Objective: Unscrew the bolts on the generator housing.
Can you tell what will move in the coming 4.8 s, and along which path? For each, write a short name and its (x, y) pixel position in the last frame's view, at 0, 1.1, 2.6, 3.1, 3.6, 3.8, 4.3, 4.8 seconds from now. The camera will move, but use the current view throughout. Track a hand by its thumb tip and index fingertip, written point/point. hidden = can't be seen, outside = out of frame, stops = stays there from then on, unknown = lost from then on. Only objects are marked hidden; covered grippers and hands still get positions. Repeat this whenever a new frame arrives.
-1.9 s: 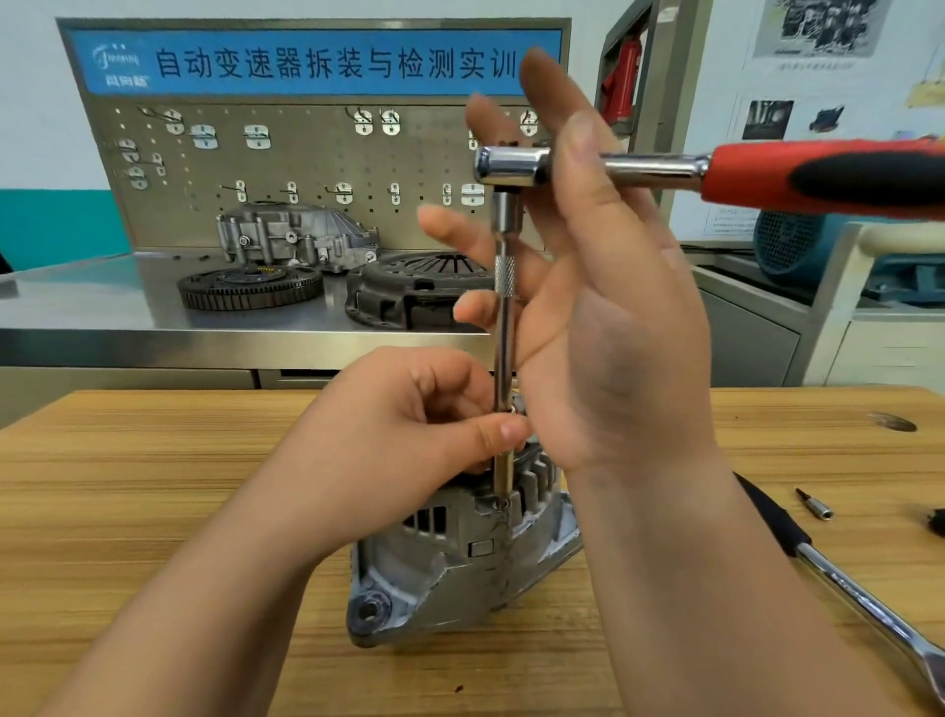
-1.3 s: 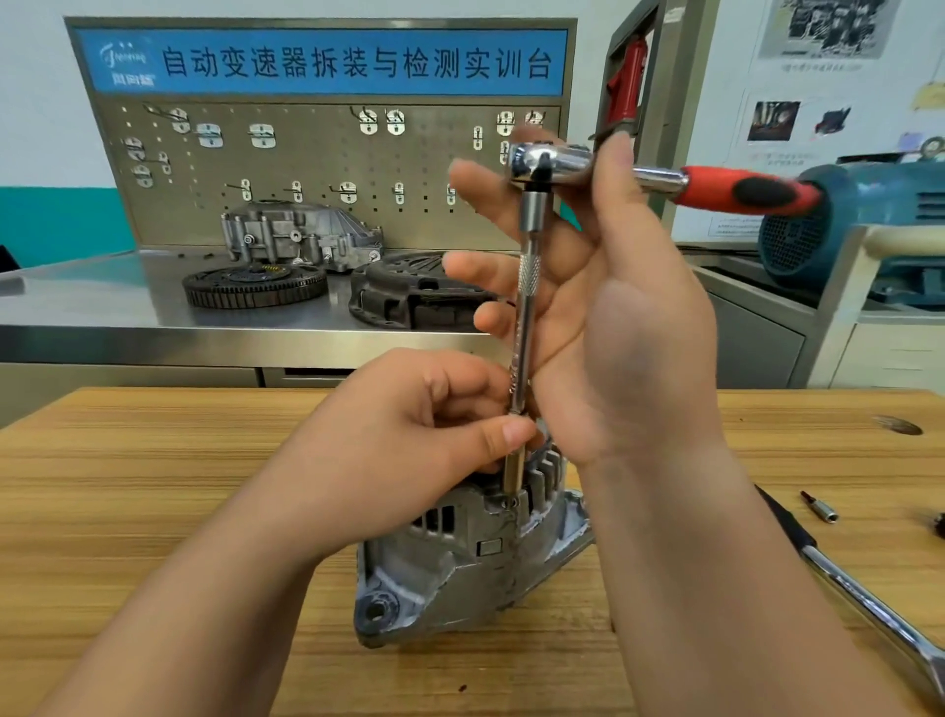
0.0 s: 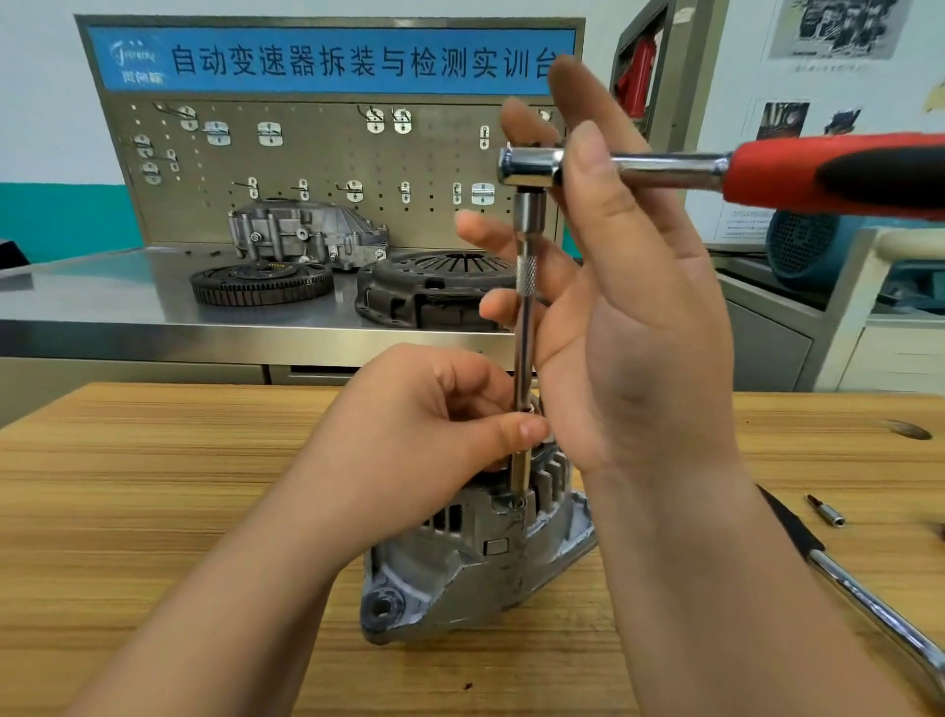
red-handled ratchet wrench with extension and socket: (540, 167) (544, 167) (540, 168) (546, 168) (547, 169) (585, 167) stops
left hand: (563, 423)/(535, 426) (554, 418)/(549, 420) (571, 426)/(521, 424) (577, 421)/(538, 425) (568, 419)/(546, 427) (560, 429)/(561, 438) (555, 429)/(554, 436) (556, 429)/(549, 458)
right hand: (564, 142)/(535, 82) (562, 150)/(549, 82) (573, 145)/(541, 79) (570, 147)/(540, 84) (578, 143)/(542, 79) (622, 142)/(500, 151) (621, 142)/(508, 147) (622, 142)/(513, 130)

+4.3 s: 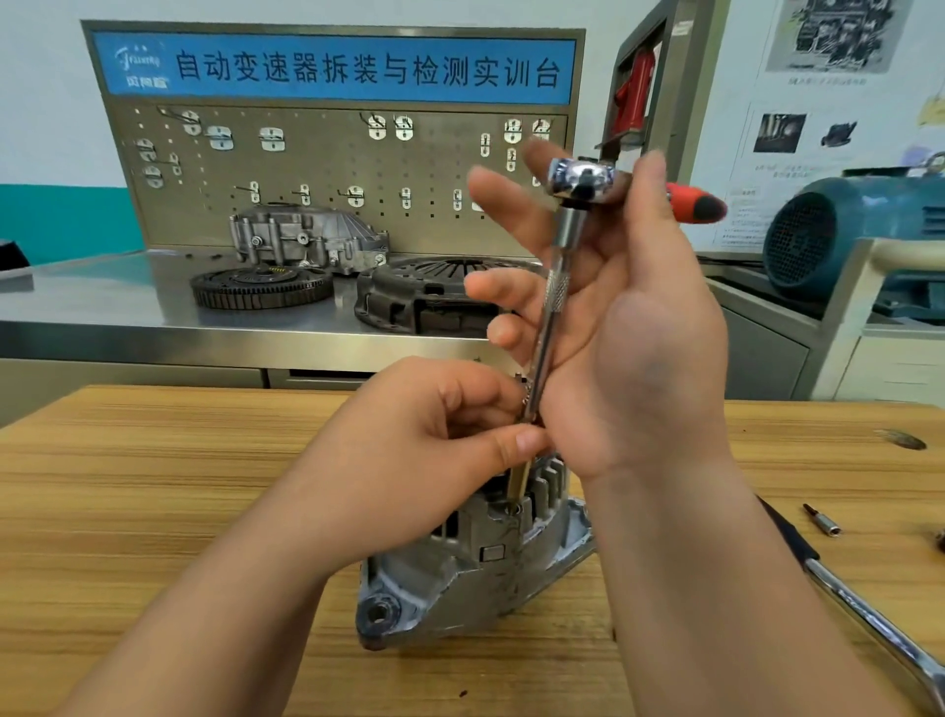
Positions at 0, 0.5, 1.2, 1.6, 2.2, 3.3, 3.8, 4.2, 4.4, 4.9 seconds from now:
red-handled ratchet wrench with extension and socket: (585, 180) (578, 181) (532, 182) (545, 181) (530, 182) (529, 182) (548, 181) (522, 183) (575, 182) (450, 142)
left hand: (552, 436)/(551, 443) (553, 436)/(545, 465) (557, 435)/(520, 442) (546, 440)/(536, 448) (553, 433)/(527, 435) (554, 431)/(543, 433) (555, 440)/(521, 448) (550, 429)/(519, 441) (555, 420)/(551, 430) (494, 379)/(512, 379)
right hand: (617, 157)/(507, 160) (618, 156)/(512, 144) (560, 160)/(533, 93) (590, 153)/(521, 121) (558, 160)/(529, 97) (563, 161)/(507, 121) (588, 158)/(526, 119) (527, 175)/(519, 92) (617, 157)/(517, 146) (560, 185)/(480, 210)

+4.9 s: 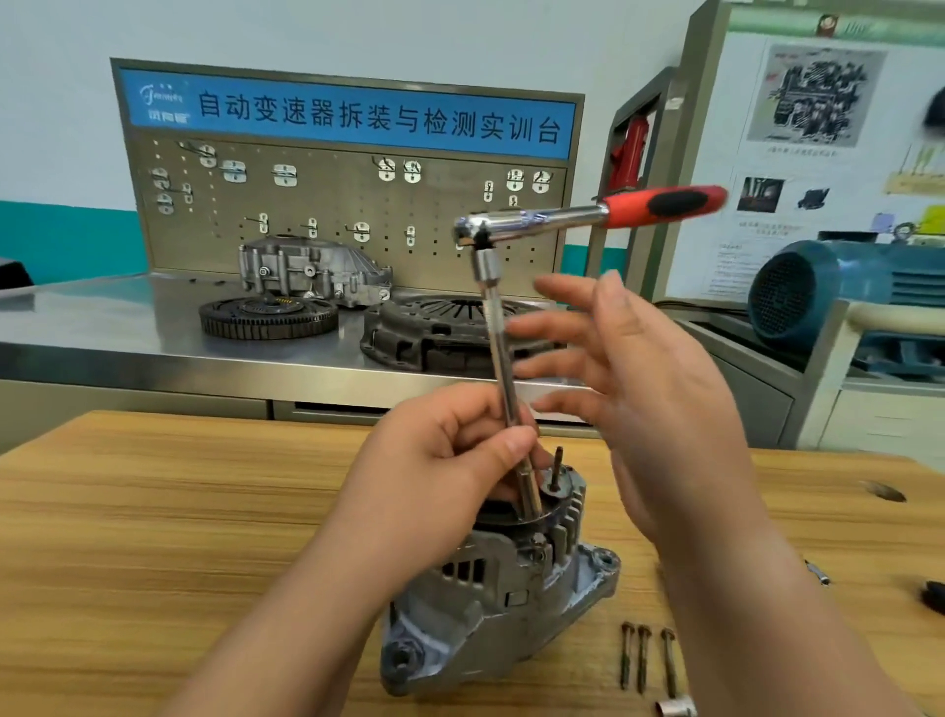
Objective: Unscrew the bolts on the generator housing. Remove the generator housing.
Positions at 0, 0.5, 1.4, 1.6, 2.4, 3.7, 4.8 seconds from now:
red-handled ratchet wrench with extension and socket: (495, 228) (408, 220) (444, 228) (453, 228) (660, 305) (810, 627) (764, 637)
slotted silver generator housing cover: (490, 559) (490, 559) (490, 559) (490, 559) (490, 559) (480, 529) (479, 416)
generator body with stator and rotor: (505, 633) (505, 633) (505, 633) (505, 633) (505, 633) (493, 626) (477, 587)
long dark bolt: (539, 541) (521, 545) (673, 636) (675, 656) stops
left hand: (523, 434)/(542, 436) (480, 401)/(504, 408) (488, 417)/(513, 423) (492, 418)/(517, 422) (569, 478)/(584, 494) (443, 425)/(458, 450) (371, 345)/(370, 307)
right hand: (599, 280)/(525, 292) (493, 561)/(530, 554) (655, 589)/(680, 617) (654, 603)/(679, 631) (571, 329)/(527, 357) (751, 557)/(789, 606) (609, 344)/(558, 382)

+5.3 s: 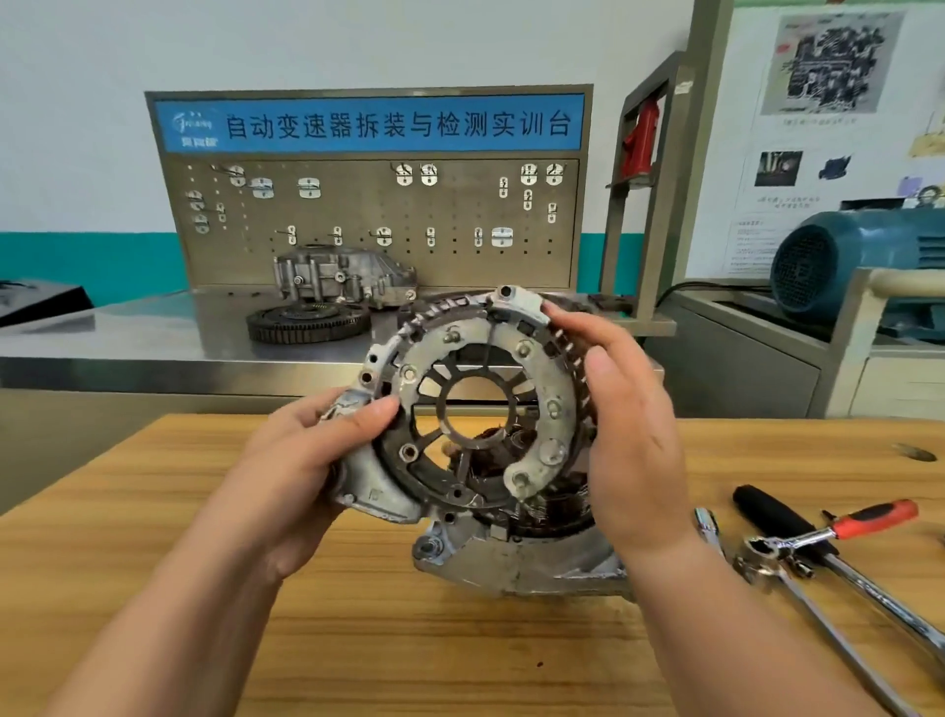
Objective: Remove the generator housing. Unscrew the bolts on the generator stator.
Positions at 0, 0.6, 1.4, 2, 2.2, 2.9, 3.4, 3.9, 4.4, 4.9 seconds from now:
red-handled ratchet wrench with extension and socket: (771, 548) (771, 548) (778, 554) (895, 482) outside (612, 311) (576, 316) (569, 315) (527, 319) (599, 321)
slotted silver generator housing cover: (470, 409) (337, 479) (331, 495) (342, 496) (341, 497) (335, 513) stops
generator body with stator and rotor: (524, 540) (524, 540) (524, 540) (524, 540) (524, 540) (524, 540) (524, 540) (524, 540) (552, 526) (564, 526)
left hand: (391, 412)/(414, 403) (299, 564)/(305, 488) (393, 559)/(346, 548) (362, 516)/(366, 491) (399, 496)/(409, 485) (475, 553)/(508, 532) (486, 561)/(531, 539) (557, 365)/(591, 380) (534, 368)/(568, 389) (593, 363)/(619, 389)
right hand: (586, 349)/(547, 313) (679, 458)/(682, 415) (799, 609)/(848, 641) (891, 530)/(874, 552) (943, 445)/(921, 463) (536, 399)/(536, 412) (525, 412)/(527, 423) (520, 425)/(508, 431) (563, 311)/(543, 323) (609, 295)/(585, 295)

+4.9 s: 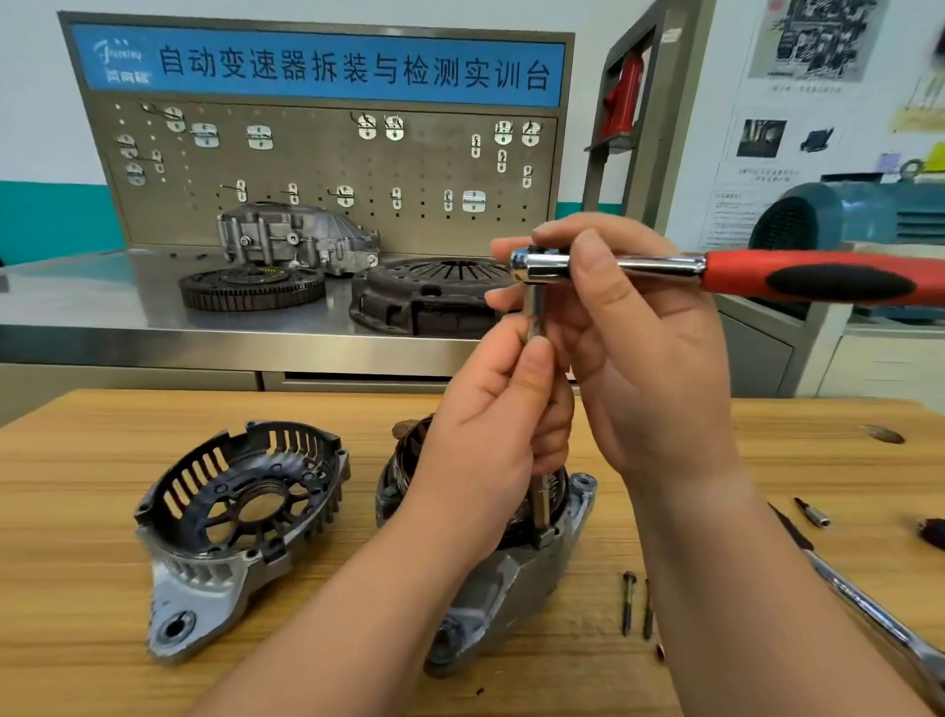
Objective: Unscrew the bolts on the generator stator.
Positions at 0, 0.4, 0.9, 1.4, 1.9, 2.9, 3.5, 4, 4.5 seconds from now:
red-handled ratchet wrench with extension and socket: (543, 266) (586, 277) (596, 273) (597, 267) (587, 262) (598, 262) (568, 260) (575, 266) (557, 276)
generator body with stator and rotor: (502, 547) (507, 548) (501, 535) (497, 532) (502, 531) (501, 527) (499, 525) (489, 512) (489, 512)
left hand: (548, 334)/(579, 370) (563, 373)/(589, 420) (569, 527)/(533, 460) (570, 544)/(532, 455) (564, 535)/(529, 459) (565, 532)/(529, 457) (542, 547)/(526, 473) (569, 427)/(579, 451) (553, 439)/(565, 451)
right hand: (570, 242)/(537, 241) (565, 243)/(533, 233) (610, 258)/(557, 231) (622, 237)/(573, 250) (580, 221)/(546, 250) (554, 238)/(581, 269) (491, 252)/(504, 279) (580, 197)/(515, 262) (584, 244)/(524, 242)

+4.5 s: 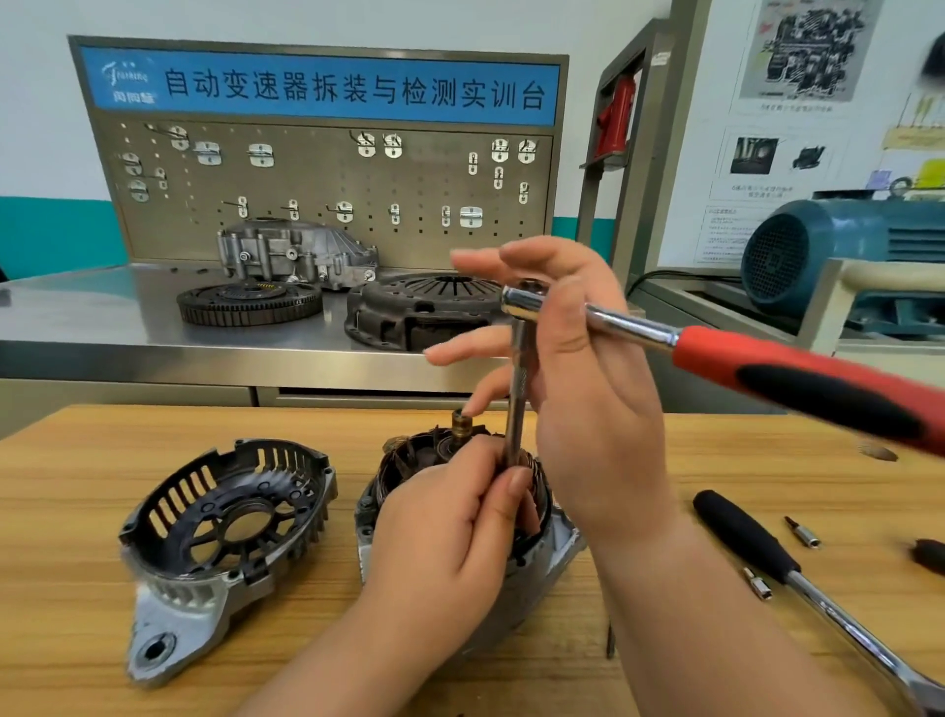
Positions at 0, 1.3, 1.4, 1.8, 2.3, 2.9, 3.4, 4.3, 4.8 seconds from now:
red-handled ratchet wrench with extension and socket: (527, 305) (515, 305) (531, 302) (542, 321) (537, 304) (541, 304) (529, 301) (524, 299) (550, 296)
left hand: (526, 463)/(540, 474) (519, 467)/(526, 498) (516, 468)/(525, 504) (535, 490)/(523, 499) (531, 481)/(536, 506) (531, 479)/(545, 504) (524, 469)/(530, 513) (521, 474)/(522, 491) (524, 473)/(528, 505)
right hand: (547, 277)/(493, 273) (496, 258)/(447, 252) (585, 270)/(486, 258) (424, 270)/(446, 213) (575, 273)/(510, 228) (589, 263)/(483, 235) (555, 258)/(517, 190) (565, 277)/(515, 209) (598, 257)/(485, 234)

